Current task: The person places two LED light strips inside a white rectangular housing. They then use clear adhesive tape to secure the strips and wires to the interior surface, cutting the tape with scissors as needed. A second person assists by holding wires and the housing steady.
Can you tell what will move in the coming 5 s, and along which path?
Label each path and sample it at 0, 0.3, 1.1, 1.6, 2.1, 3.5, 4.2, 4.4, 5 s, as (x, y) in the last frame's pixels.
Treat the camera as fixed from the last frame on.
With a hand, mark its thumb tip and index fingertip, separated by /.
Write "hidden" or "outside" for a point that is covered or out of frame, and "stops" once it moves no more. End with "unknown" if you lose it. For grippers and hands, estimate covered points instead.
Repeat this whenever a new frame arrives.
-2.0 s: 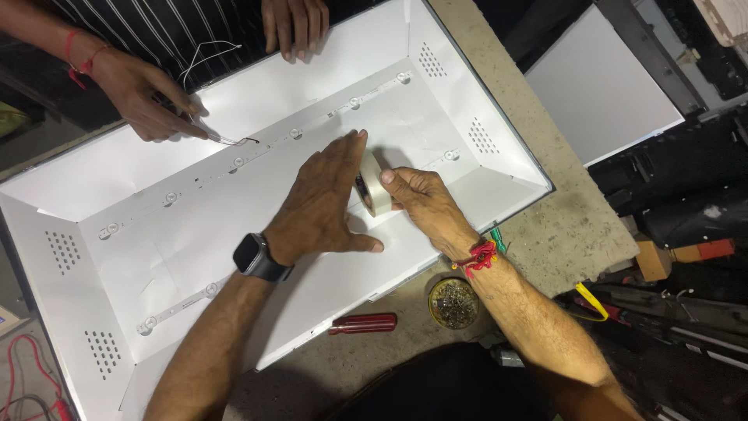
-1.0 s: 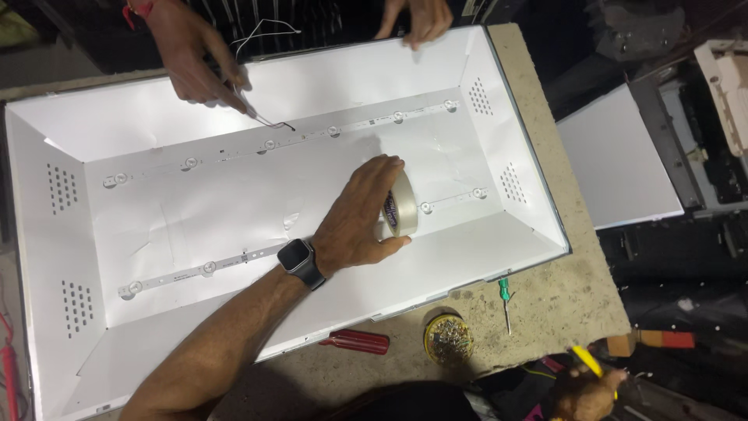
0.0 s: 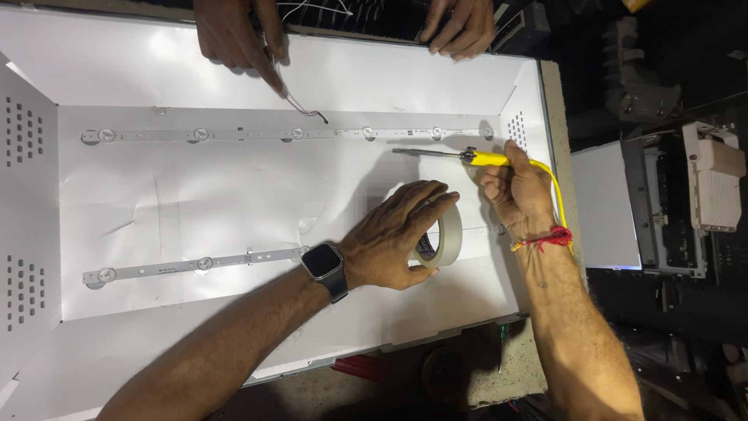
roll of clear adhesive tape: (439, 233) (446, 254) (482, 408) (496, 420) outside outside outside outside (479, 412)
yellow soldering iron: (479, 158) (499, 156) outside outside (538, 401) stops
left hand: (429, 274)/(452, 195) (436, 292)/(466, 222) outside/(505, 397) outside/(513, 357) outside outside outside outside (446, 338)/(433, 347)
right hand: (513, 142)/(501, 156) (532, 142)/(520, 149) outside outside outside outside outside outside outside/(489, 414)

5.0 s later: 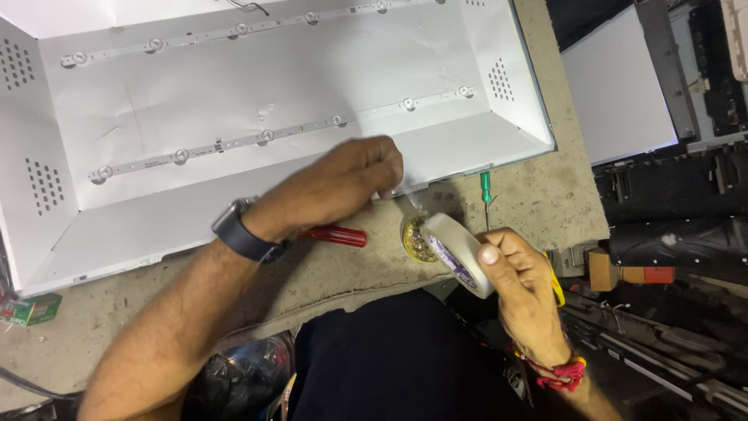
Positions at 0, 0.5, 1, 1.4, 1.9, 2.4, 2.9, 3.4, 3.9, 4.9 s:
roll of clear adhesive tape: (457, 255) (399, 165) (400, 150) (402, 153) (400, 146) (413, 149) (410, 140) (409, 131) (372, 98) (362, 83)
yellow soldering iron: (555, 287) (555, 287) (555, 287) (555, 287) (555, 287) (555, 287) (555, 287) (555, 287) (555, 287) (652, 279)
left hand: (398, 172)/(390, 188) (379, 92)/(356, 89) (376, 107)/(364, 101) (383, 94)/(354, 58) (389, 123)/(381, 108) (387, 128)/(373, 105) (391, 120)/(371, 98) (394, 86)/(396, 71) (390, 123)/(362, 56) (373, 83)/(345, 53)
right hand: (489, 253)/(470, 259) (408, 180)/(417, 138) (404, 144)/(411, 125) (407, 145)/(414, 129) (404, 136)/(410, 121) (434, 125)/(434, 123) (422, 101)/(417, 98) (440, 64)/(416, 88) (515, 167)/(492, 160) (677, 286)/(654, 296)

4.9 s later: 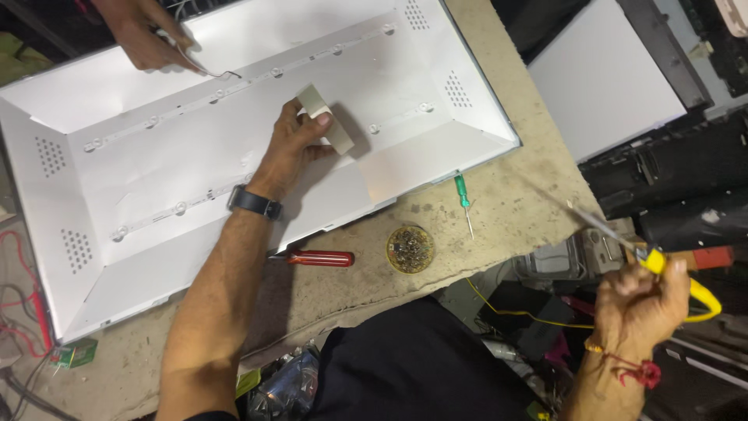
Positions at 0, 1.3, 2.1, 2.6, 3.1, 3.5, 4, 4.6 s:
roll of clear adhesive tape: (325, 119) (336, 125) (349, 224) (411, 250) (331, 259) (232, 285) (200, 254) (215, 202)
yellow soldering iron: (650, 258) (640, 225) (556, 273) (530, 262) stops
left hand: (328, 119)/(310, 96) (318, 114)/(332, 101) (360, 290)/(297, 194) (427, 305)/(430, 306) (286, 256)/(266, 207) (189, 266)/(200, 260) (45, 149)/(56, 159) (190, 91)/(182, 94)
right hand: (683, 263)/(661, 277) (669, 215)/(645, 240) (569, 271)/(563, 269) (468, 301)/(454, 270) (354, 302)/(349, 287) (256, 335)/(263, 308) (201, 282)/(210, 272) (218, 221)/(239, 189)

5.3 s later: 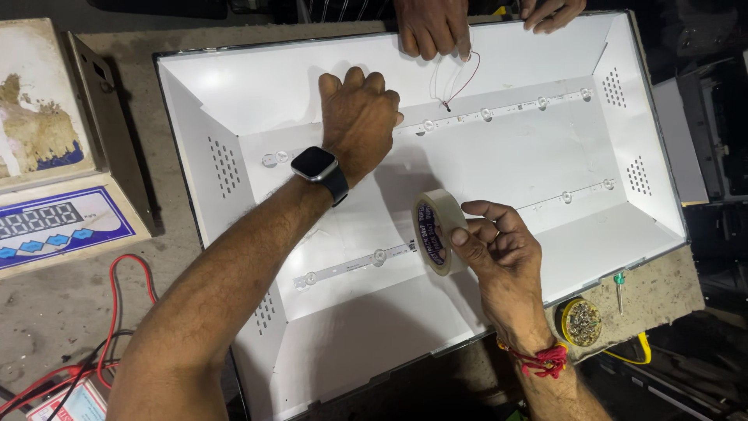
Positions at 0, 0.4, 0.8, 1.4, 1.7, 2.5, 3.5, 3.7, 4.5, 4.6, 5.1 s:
roll of clear adhesive tape: (441, 232) (428, 232) (425, 233) (421, 232) (422, 227) (453, 289) (451, 298) (458, 301) (412, 264) (402, 250) (396, 223)
left hand: (394, 120)/(383, 120) (383, 123)/(369, 124) (369, 112)/(346, 88) (397, 190)/(384, 136) (385, 192)/(393, 146) (360, 221)/(404, 160) (414, 351)/(426, 262) (416, 350)/(430, 261) (454, 305)/(370, 184) (440, 282)/(352, 182) (436, 236)/(339, 163)
right hand: (457, 234)/(463, 208) (445, 233)/(451, 211) (438, 229)/(447, 208) (436, 231)/(445, 212) (443, 228)/(436, 221) (459, 285)/(450, 279) (476, 297)/(468, 261) (489, 306)/(480, 269) (604, 344)/(572, 342) (650, 343)/(610, 348) (684, 346)/(656, 342)

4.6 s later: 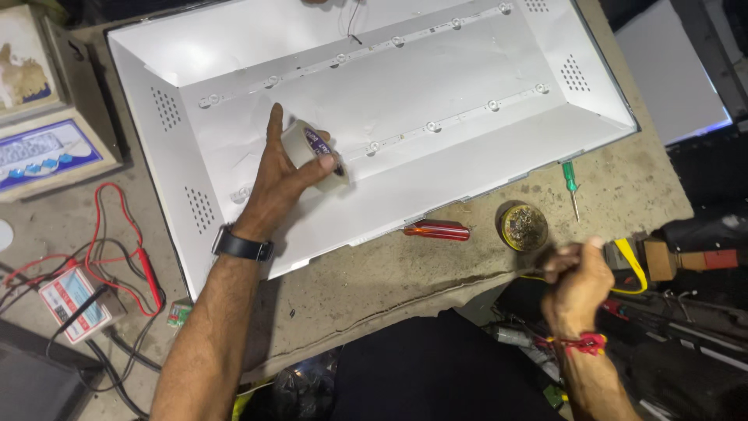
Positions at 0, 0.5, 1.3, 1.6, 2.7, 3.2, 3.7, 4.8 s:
roll of clear adhesive tape: (314, 156) (311, 136) (326, 141) (325, 136) (381, 208) (404, 283) (329, 272) (332, 276)
yellow soldering iron: (624, 249) (658, 265) (425, 117) (399, 140) (661, 310) (611, 249) hidden hidden
left hand: (331, 165)/(274, 110) (322, 125)/(262, 96) (353, 149)/(274, 67) (353, 142)/(271, 60) (431, 216)/(404, 154) (390, 303)/(416, 244) (364, 284)/(321, 273) (255, 256)/(239, 255)
right hand: (605, 236)/(568, 251) (690, 262)/(660, 263) (450, 90)/(439, 107) (413, 111)/(406, 121) (698, 329)/(674, 322) (618, 248)/(597, 236) (567, 211)/(567, 215) (385, 5)/(385, 4)

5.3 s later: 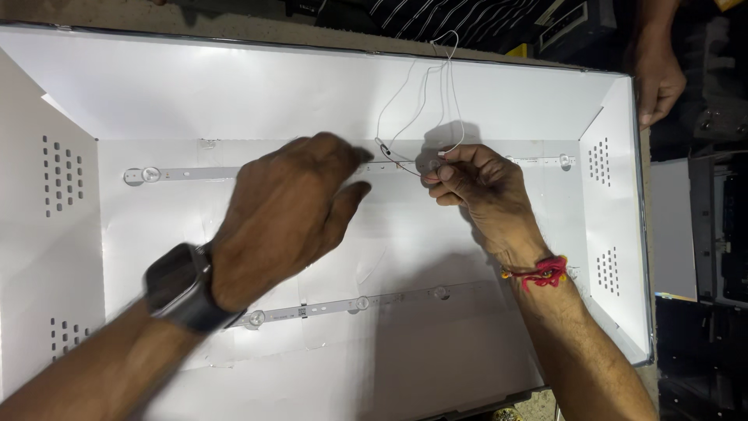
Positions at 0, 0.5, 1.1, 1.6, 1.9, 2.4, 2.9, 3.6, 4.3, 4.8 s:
thin wires with connector: (423, 123) (465, 126) (354, 213) (365, 238) (364, 245) (356, 248) (349, 240) (348, 235) (353, 242) (353, 235)
left hand: (349, 190)/(350, 170) (462, 193)/(467, 107) (272, 266)/(330, 225) (413, 219)/(419, 181) (390, 207)/(404, 205) (392, 221)/(391, 207) (383, 175)/(381, 172) (371, 173)/(380, 166) (366, 173)/(377, 168) (385, 172)/(380, 168)
right hand: (446, 170)/(441, 161) (439, 204)/(442, 175) (421, 216)/(418, 202) (416, 211)/(421, 204) (419, 221)/(420, 197) (407, 217)/(403, 214) (410, 175)/(413, 157) (412, 175)/(423, 151) (406, 169)/(406, 163) (395, 170)/(400, 169)

